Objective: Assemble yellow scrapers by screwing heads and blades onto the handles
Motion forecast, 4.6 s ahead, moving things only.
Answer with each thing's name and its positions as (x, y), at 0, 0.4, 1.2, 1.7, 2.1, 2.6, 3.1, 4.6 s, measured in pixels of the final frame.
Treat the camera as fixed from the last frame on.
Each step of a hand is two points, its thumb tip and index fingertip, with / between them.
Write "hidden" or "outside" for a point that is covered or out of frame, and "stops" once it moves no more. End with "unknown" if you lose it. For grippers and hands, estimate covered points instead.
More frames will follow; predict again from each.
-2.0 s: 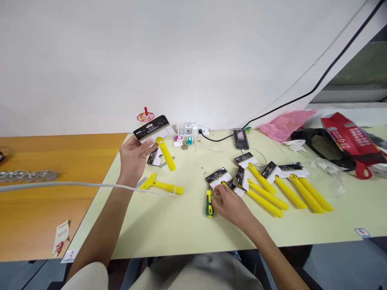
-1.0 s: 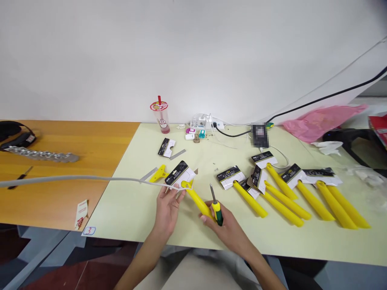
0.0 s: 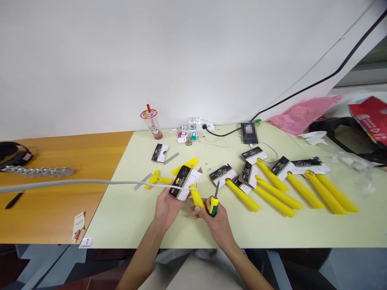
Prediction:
yellow scraper with black-and-white card: (192, 188) (189, 187) (196, 139) (196, 156) (194, 157) (193, 158) (192, 158) (189, 149)
green and yellow screwdriver: (215, 202) (213, 203) (229, 109) (222, 127) (220, 127) (217, 129) (214, 130) (224, 118)
left hand: (172, 178)/(180, 175) (191, 183)/(186, 185) (205, 133)/(197, 132) (205, 152)/(198, 148) (204, 153)/(197, 149) (201, 154)/(196, 149) (200, 154)/(196, 150) (197, 141)/(195, 135)
right hand: (196, 205)/(209, 210) (200, 202)/(206, 208) (222, 107)/(227, 110) (214, 127)/(216, 128) (212, 129)/(215, 129) (207, 129)/(214, 131) (210, 133)/(209, 131) (220, 112)/(222, 113)

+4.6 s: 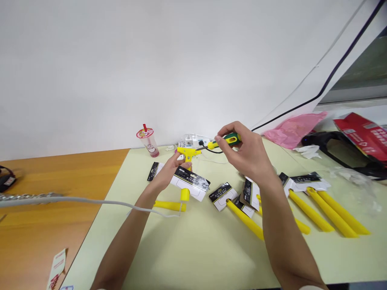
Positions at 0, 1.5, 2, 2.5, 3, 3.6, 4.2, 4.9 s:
yellow scraper with black-and-white card: (187, 171) (187, 174) (187, 173) (187, 174) (187, 174) (188, 175) (183, 172) (172, 174)
green and yellow screwdriver: (220, 143) (218, 145) (218, 145) (218, 145) (218, 145) (217, 150) (215, 146) (201, 148)
left hand: (195, 164)/(192, 155) (197, 168)/(195, 150) (197, 167)/(196, 150) (196, 168)/(195, 150) (196, 168)/(196, 152) (197, 170)/(198, 154) (192, 167)/(192, 150) (177, 165)/(179, 152)
right hand: (216, 137)/(218, 137) (215, 140)/(216, 140) (215, 140)/(216, 140) (215, 140)/(217, 141) (215, 141)/(217, 141) (217, 151)/(215, 149) (209, 148)/(212, 144) (198, 149)/(197, 146)

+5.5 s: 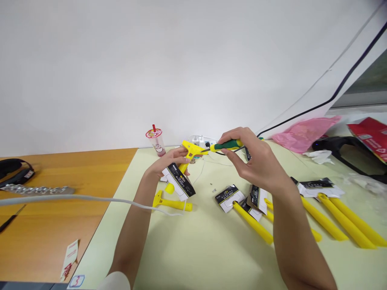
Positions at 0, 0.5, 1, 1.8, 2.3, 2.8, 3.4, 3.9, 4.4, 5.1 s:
yellow scraper with black-and-white card: (183, 168) (183, 170) (186, 172) (178, 152) (193, 148) (200, 151) (213, 146) (213, 146) (207, 149) (207, 149)
green and yellow screwdriver: (221, 147) (216, 150) (218, 150) (200, 163) (215, 156) (219, 154) (233, 147) (231, 147) (225, 151) (224, 151)
thin gray metal blade: hidden hidden hidden hidden hidden hidden (175, 177) (183, 158) (184, 148) (186, 148)
left hand: (192, 162)/(198, 151) (192, 163)/(197, 157) (195, 166)/(198, 163) (177, 141)/(174, 138) (189, 141)/(189, 140) (207, 157)/(203, 149) (177, 182)/(174, 175) (188, 158)/(183, 158) (189, 141)/(181, 153) (190, 141)/(182, 154)
right hand: (226, 149)/(220, 144) (230, 150)/(215, 153) (229, 152)/(219, 152) (188, 168)/(194, 164) (208, 158)/(206, 155) (220, 156)/(208, 153) (236, 152)/(219, 143) (233, 152)/(218, 144) (224, 154)/(216, 149) (221, 153)/(216, 150)

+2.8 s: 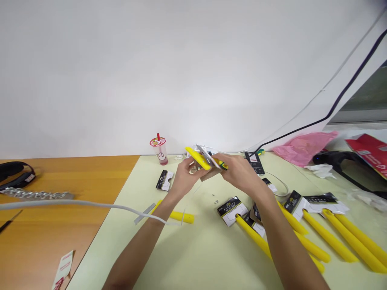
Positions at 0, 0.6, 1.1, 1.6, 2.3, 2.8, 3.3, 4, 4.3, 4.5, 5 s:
yellow scraper with black-and-white card: (203, 160) (216, 156) (216, 156) (211, 159) (210, 159) (210, 160) (210, 160) (210, 160) (213, 162) (213, 161) (218, 167)
green and yellow screwdriver: (222, 164) (236, 158) (233, 158) (227, 161) (227, 161) (227, 162) (228, 163) (228, 165) (230, 163) (245, 153) (242, 154)
thin gray metal blade: hidden (176, 186) (187, 166) (188, 157) (191, 157) (191, 158) (193, 159) (192, 160) (193, 162) (193, 161) (199, 166)
left hand: (211, 167)/(207, 159) (179, 191)/(176, 184) (192, 167)/(186, 167) (194, 151)/(185, 162) (196, 151)/(187, 163) (196, 152)/(187, 163) (201, 155)/(189, 164) (198, 156)/(200, 160) (201, 158)/(202, 159) (199, 157)/(199, 155) (205, 162)/(207, 158)
right hand: (223, 166)/(211, 163) (238, 163)/(222, 154) (236, 163)/(222, 154) (227, 165)/(219, 159) (224, 164)/(219, 160) (224, 163)/(219, 161) (225, 164)/(220, 161) (225, 164)/(220, 163) (224, 166)/(221, 158) (233, 157)/(235, 140) (235, 150)/(249, 143)

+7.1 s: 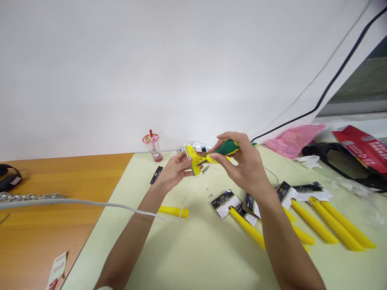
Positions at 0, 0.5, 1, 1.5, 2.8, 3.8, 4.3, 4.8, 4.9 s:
green and yellow screwdriver: (220, 151) (219, 154) (217, 158) (212, 162) (222, 148) (218, 154) stops
right hand: (212, 158)/(216, 138) (213, 162)/(214, 143) (207, 163)/(209, 146) (209, 165)/(202, 156) (216, 150)/(225, 140) (212, 157)/(223, 144) (212, 156)/(223, 144) (212, 156)/(221, 140) (213, 154)/(221, 144)

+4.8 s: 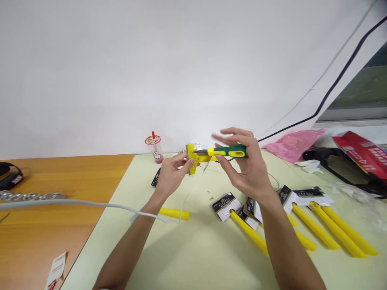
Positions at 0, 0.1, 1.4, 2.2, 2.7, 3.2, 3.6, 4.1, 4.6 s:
yellow scraper with black-and-white card: (203, 159) (203, 159) (184, 163) (189, 171) (211, 173) (311, 197) (309, 206) (305, 210) (305, 210)
green and yellow screwdriver: (221, 151) (222, 154) (202, 162) (202, 166) (224, 165) (322, 186) (317, 194) (203, 234) (193, 236)
bare yellow scraper: (167, 212) (167, 212) (167, 212) (167, 212) (167, 212) (167, 212) (167, 212) (168, 226) (176, 231)
thin gray metal blade: (187, 159) (188, 159) (176, 153) (186, 147) hidden hidden hidden hidden hidden
thin gray metal blade: (135, 217) (135, 217) (135, 217) (135, 217) (135, 217) (135, 217) (135, 217) (144, 237) (139, 234)
left hand: (199, 159)/(200, 154) (199, 160)/(199, 154) (183, 155)/(183, 156) (185, 152)/(185, 150) (184, 154)/(190, 149) (153, 180)/(154, 177) (150, 215)/(148, 198) (157, 217)/(158, 205) (159, 226)/(157, 210)
right hand: (215, 158)/(224, 142) (215, 156)/(224, 146) (205, 186)/(198, 198) (182, 170)/(190, 172) (207, 161)/(214, 168) (299, 184)/(315, 186) (296, 188)/(314, 190) (193, 240)/(194, 231) (187, 246)/(189, 235)

